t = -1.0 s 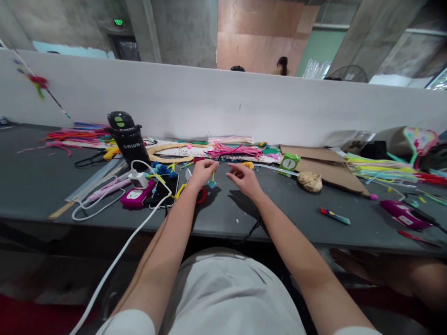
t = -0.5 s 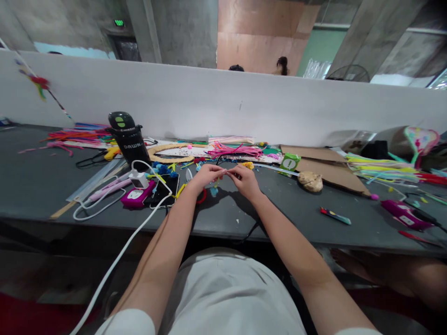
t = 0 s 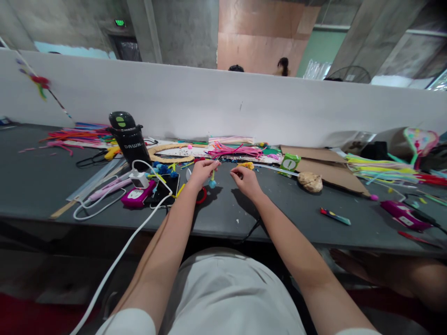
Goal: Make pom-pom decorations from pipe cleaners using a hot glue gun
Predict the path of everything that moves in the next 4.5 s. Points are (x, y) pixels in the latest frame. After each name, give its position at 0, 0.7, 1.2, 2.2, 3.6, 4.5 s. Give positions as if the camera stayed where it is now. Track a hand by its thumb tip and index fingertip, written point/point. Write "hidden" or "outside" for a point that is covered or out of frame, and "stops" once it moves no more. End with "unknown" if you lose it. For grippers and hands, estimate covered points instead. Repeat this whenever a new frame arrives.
blue pom-pom on a yellow stem: (212, 181) (213, 181) (214, 181) (214, 180) (226, 171) (226, 169)
right hand: (231, 173)/(230, 175) (230, 175)/(231, 176) (229, 176)/(231, 177) (247, 213)/(245, 210) (226, 177)/(227, 167) (227, 175)/(227, 169)

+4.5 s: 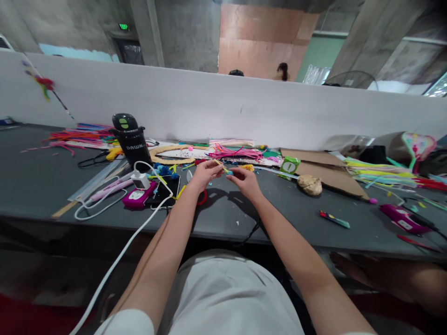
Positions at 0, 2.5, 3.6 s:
bundle of pastel pipe cleaners: (232, 143) (233, 141) (243, 126)
left hand: (224, 166)/(223, 165) (236, 133)/(240, 130) (237, 131)/(240, 127)
right hand: (228, 177)/(228, 171) (250, 138)/(253, 137) (244, 128)/(244, 124)

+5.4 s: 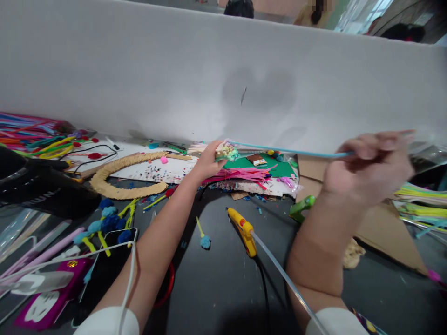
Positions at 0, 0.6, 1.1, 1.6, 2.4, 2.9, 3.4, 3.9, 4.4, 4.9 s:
bundle of pastel pipe cleaners: (226, 151) (216, 150) (213, 154) (211, 155) (207, 155) (207, 152) (208, 157) (210, 157) (206, 156) (203, 160)
left hand: (225, 160)/(228, 147) (220, 158)/(220, 152) (223, 163)/(218, 144) (218, 164)/(218, 150) (211, 162)/(212, 149) (192, 140)/(209, 146) (207, 149)/(217, 149) (205, 148)/(216, 147) (219, 164)/(219, 151) (197, 140)/(209, 145)
right hand: (412, 135)/(396, 140) (240, 153)/(230, 152) (221, 161)/(218, 152) (219, 165)/(217, 154) (221, 160)/(217, 156) (223, 157)/(222, 160) (218, 155)/(222, 169) (227, 148)/(233, 168) (221, 151)/(229, 169) (210, 168)/(208, 162)

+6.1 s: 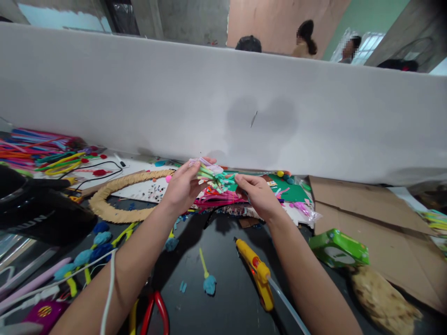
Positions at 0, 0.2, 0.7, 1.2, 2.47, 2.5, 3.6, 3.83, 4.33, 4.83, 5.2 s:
bundle of pastel pipe cleaners: (210, 172) (210, 172) (207, 171) (226, 175) (215, 171) (215, 171) (242, 175) stops
light blue pipe cleaner: hidden hidden hidden hidden hidden hidden (261, 187) (276, 185) (243, 229) (229, 258) (215, 271)
yellow hot glue gun: (257, 271) (257, 271) (257, 271) (257, 271) (257, 271) (257, 271) (257, 271) (257, 271) (257, 271) (257, 271) (259, 280)
left hand: (203, 161)/(211, 160) (200, 160)/(210, 160) (192, 156)/(203, 157) (231, 190)/(227, 168) (210, 168)/(213, 168) (210, 167)/(214, 168) (241, 212)/(242, 173) (246, 229)/(240, 170) (249, 268)/(245, 267) (208, 261)/(212, 261) (207, 277)/(208, 278)
right hand: (237, 176)/(235, 187) (237, 175)/(232, 184) (223, 190)/(226, 168) (235, 177)/(232, 183) (244, 169)/(249, 184) (244, 169)/(250, 184) (274, 175)/(271, 151) (343, 204)/(344, 180) (322, 269)/(302, 246) (289, 274)/(283, 262) (279, 319)/(270, 282)

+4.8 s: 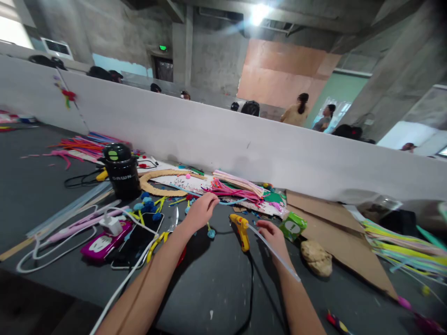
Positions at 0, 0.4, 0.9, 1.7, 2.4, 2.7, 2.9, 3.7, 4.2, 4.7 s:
light blue pipe cleaner: (227, 203) (220, 207) (217, 209) (221, 214) (214, 206) (214, 208) (214, 210) (213, 214) stops
yellow hot glue gun: (241, 229) (242, 230) (240, 228) (263, 226) (262, 229) stops
left hand: (217, 201)/(218, 206) (216, 206)/(215, 214) (216, 207)/(216, 213) (219, 213)/(218, 216) (213, 204)/(211, 209) (214, 205)/(211, 210) (215, 207)/(213, 212) (221, 214)/(217, 220) stops
right hand: (259, 228)/(257, 225) (250, 245)/(248, 231) (236, 238)/(238, 236) (260, 234)/(263, 233) (254, 250)/(269, 266) (261, 240)/(269, 244) (263, 242)/(269, 244) (240, 243)/(247, 251) (238, 235)/(237, 230) (236, 236)/(232, 236)

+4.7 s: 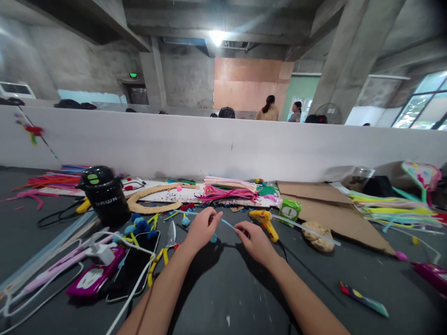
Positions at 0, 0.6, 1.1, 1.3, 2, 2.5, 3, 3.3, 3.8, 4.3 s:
light blue pipe cleaner: (212, 217) (206, 227) (216, 228) (214, 240) (210, 224) (214, 232) (221, 223) (221, 227) (219, 218) (230, 227)
left hand: (221, 214)/(216, 221) (223, 228)/(222, 232) (231, 230)/(230, 232) (231, 238)/(228, 244) (223, 223)/(222, 227) (230, 233)/(227, 238) (226, 223)/(224, 229) (233, 227)/(233, 231) (225, 219)/(223, 226) (234, 228)/(233, 235)
right hand: (237, 230)/(234, 232) (242, 226)/(238, 229) (240, 226)/(239, 231) (240, 227)/(241, 233) (238, 221)/(241, 234) (234, 234)/(236, 245) (239, 223)/(236, 222) (238, 224)/(238, 229) (239, 224)/(240, 228) (242, 218)/(242, 229)

